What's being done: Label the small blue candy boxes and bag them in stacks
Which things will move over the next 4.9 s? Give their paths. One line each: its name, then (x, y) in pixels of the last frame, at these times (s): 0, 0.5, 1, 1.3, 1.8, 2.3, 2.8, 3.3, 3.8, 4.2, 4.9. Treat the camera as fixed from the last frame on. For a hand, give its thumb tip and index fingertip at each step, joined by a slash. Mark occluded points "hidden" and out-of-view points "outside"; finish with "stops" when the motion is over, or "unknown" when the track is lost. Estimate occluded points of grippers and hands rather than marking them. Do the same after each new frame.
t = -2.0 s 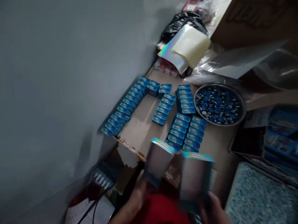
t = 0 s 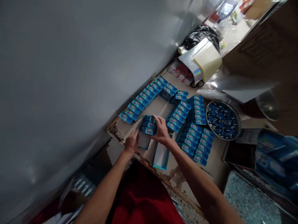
bunch of three blue candy boxes: (130, 114) (130, 114) (133, 114) (131, 113) (130, 148) (145, 145) (144, 141) stops
bunch of three blue candy boxes: (141, 102) (141, 102) (141, 102) (141, 102) (141, 102) (141, 102) (141, 102) (141, 102) (141, 102) (145, 100) (141, 113)
left hand: (138, 135)/(140, 128) (139, 137)/(140, 132) (132, 106)/(129, 101) (128, 109)/(130, 107) (121, 144)/(119, 140) (142, 155)/(139, 145) (145, 145)/(141, 133) (142, 139)/(140, 134) (136, 122)/(135, 117) (143, 93)/(142, 93) (140, 147)/(144, 138)
right hand: (149, 134)/(153, 115) (146, 132)/(150, 115) (130, 122)/(137, 110) (125, 120)/(133, 108) (127, 158)/(128, 141) (144, 154)/(145, 144) (144, 148)/(148, 133) (144, 145)/(147, 133) (145, 129)/(149, 116) (143, 103)/(151, 97) (137, 125)/(152, 101)

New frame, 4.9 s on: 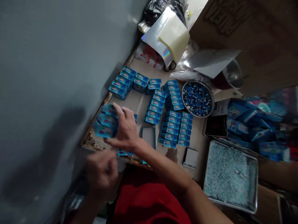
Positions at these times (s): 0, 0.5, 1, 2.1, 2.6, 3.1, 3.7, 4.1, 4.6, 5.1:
shallow blue display tray: (149, 140) (146, 149) (144, 150) (147, 147) stops
bunch of three blue candy boxes: (106, 121) (150, 138) (148, 136) (150, 134) stops
bunch of three blue candy boxes: (120, 86) (120, 86) (120, 86) (119, 88) (116, 88) (145, 169) (146, 159) (147, 157) (145, 153) (147, 154)
left hand: (117, 158)/(117, 148) (143, 160)/(147, 161) (144, 161)/(147, 161) (116, 80)/(117, 79) (109, 98)/(109, 88) (140, 178)/(136, 166) (143, 173)/(141, 163) (142, 167)/(141, 159) (142, 159)/(135, 157) (121, 154)/(116, 151)
right hand: (105, 137)/(115, 104) (151, 149)/(153, 128) (148, 144)/(149, 127) (117, 96)/(122, 79) (114, 98)/(124, 75) (149, 178)/(152, 163) (151, 167)/(152, 159) (148, 164)/(150, 151) (145, 160)/(145, 145) (149, 170)/(154, 154)

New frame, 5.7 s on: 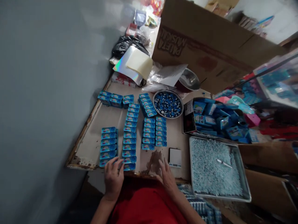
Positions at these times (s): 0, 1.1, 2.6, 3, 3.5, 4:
tray of six blue candy boxes: (161, 132) (161, 132) (172, 133) (167, 137) stops
tray of six blue candy boxes: (149, 134) (149, 134) (149, 134) (148, 133) (156, 137) (182, 131)
left hand: (122, 163)/(122, 160) (152, 152)/(145, 151) (155, 143)/(150, 143) (149, 138)/(147, 140) (151, 143)/(144, 141) (182, 123)/(176, 114)
right hand: (157, 173)/(159, 160) (176, 124)/(171, 123) (172, 130)/(175, 136) (148, 116)/(149, 118) (163, 124)/(163, 125) (184, 144)/(181, 144)

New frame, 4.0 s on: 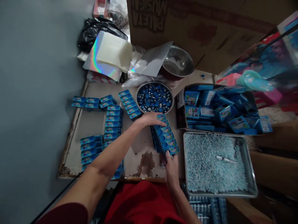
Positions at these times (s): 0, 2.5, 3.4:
tray of six blue candy boxes: (130, 105) (143, 141) (140, 140)
left hand: (166, 125)/(162, 112) (143, 132)/(141, 122) (114, 130)/(108, 122)
right hand: (168, 151)/(169, 148) (141, 162)/(145, 160) unknown

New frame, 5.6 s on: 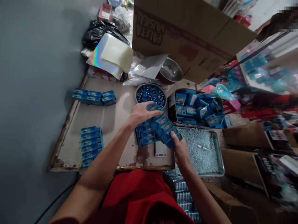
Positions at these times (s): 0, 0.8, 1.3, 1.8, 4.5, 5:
shallow blue display tray: (95, 146) (95, 146) (95, 147) (123, 134) hidden (113, 125)
bunch of three blue candy boxes: (90, 136) (90, 136) (91, 137) (132, 140) hidden (111, 130)
bunch of three blue candy boxes: (90, 156) (90, 156) (90, 155) (111, 124) hidden (109, 111)
bunch of three blue candy boxes: (157, 116) (163, 111) stops
tray of six blue candy boxes: (138, 136) (138, 136) (138, 136) (138, 136) hidden (117, 134)
tray of six blue candy boxes: (147, 133) (147, 133) (147, 133) (147, 133) hidden (114, 131)
left hand: (159, 114)/(152, 105) (64, 155)/(67, 155) (86, 155)/(91, 153) (120, 114)/(116, 111) unknown
right hand: (171, 132)/(169, 130) (106, 148)/(111, 141) (85, 134)/(96, 134) (137, 141)/(140, 139) unknown

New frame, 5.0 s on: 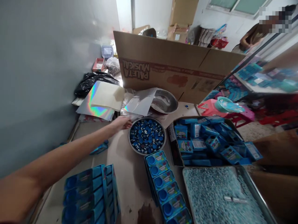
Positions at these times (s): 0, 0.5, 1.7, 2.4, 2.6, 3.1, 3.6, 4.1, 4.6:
holographic sticker sheet: (140, 103) (144, 101) outside outside outside stops
small holographic label: hidden hidden hidden outside outside (50, 209) (73, 182) (58, 197) (58, 197)
small holographic label: hidden hidden hidden hidden hidden hidden hidden (63, 208) outside
left hand: (134, 115)/(131, 121) (132, 106)/(132, 99) outside unknown

